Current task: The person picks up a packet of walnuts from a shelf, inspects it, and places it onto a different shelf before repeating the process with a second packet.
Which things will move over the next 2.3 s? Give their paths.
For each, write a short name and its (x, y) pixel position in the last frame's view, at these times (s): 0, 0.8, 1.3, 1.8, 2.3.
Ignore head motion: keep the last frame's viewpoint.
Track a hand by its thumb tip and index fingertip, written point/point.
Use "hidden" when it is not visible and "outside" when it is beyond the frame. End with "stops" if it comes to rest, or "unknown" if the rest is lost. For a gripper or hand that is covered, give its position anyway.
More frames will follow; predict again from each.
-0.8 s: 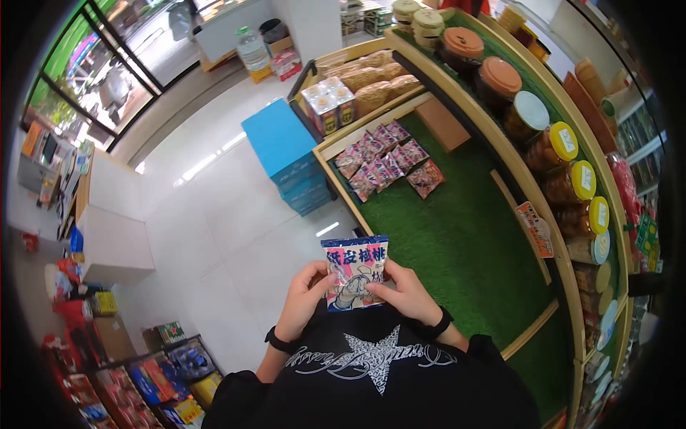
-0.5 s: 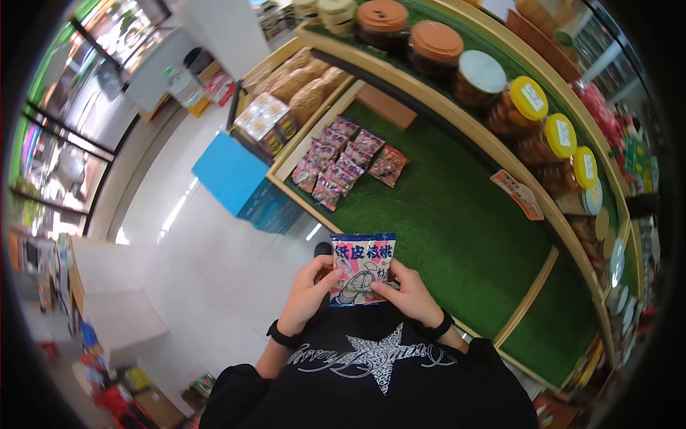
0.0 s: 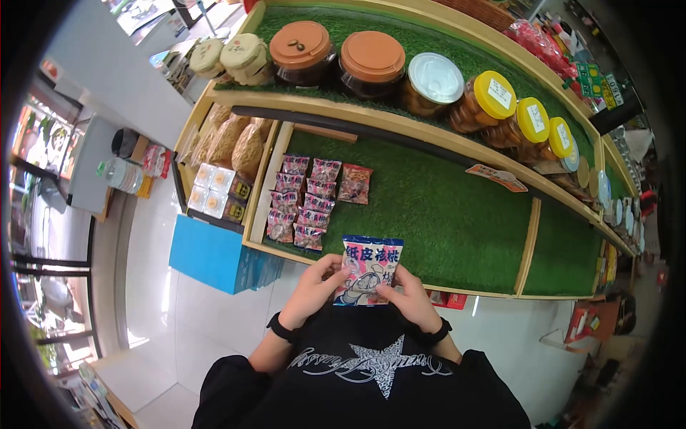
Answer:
pink and blue walnut packet: (368, 270) (356, 201) stops
left hand: (348, 272)/(351, 265) (357, 214)/(347, 204) (359, 211)/(342, 198) (337, 279)/(338, 270) (379, 294)/(384, 288)
right hand: (379, 286)/(378, 270) (361, 214)/(367, 208) (356, 208)/(364, 205) (391, 276)/(390, 272) (412, 321)/(414, 315)

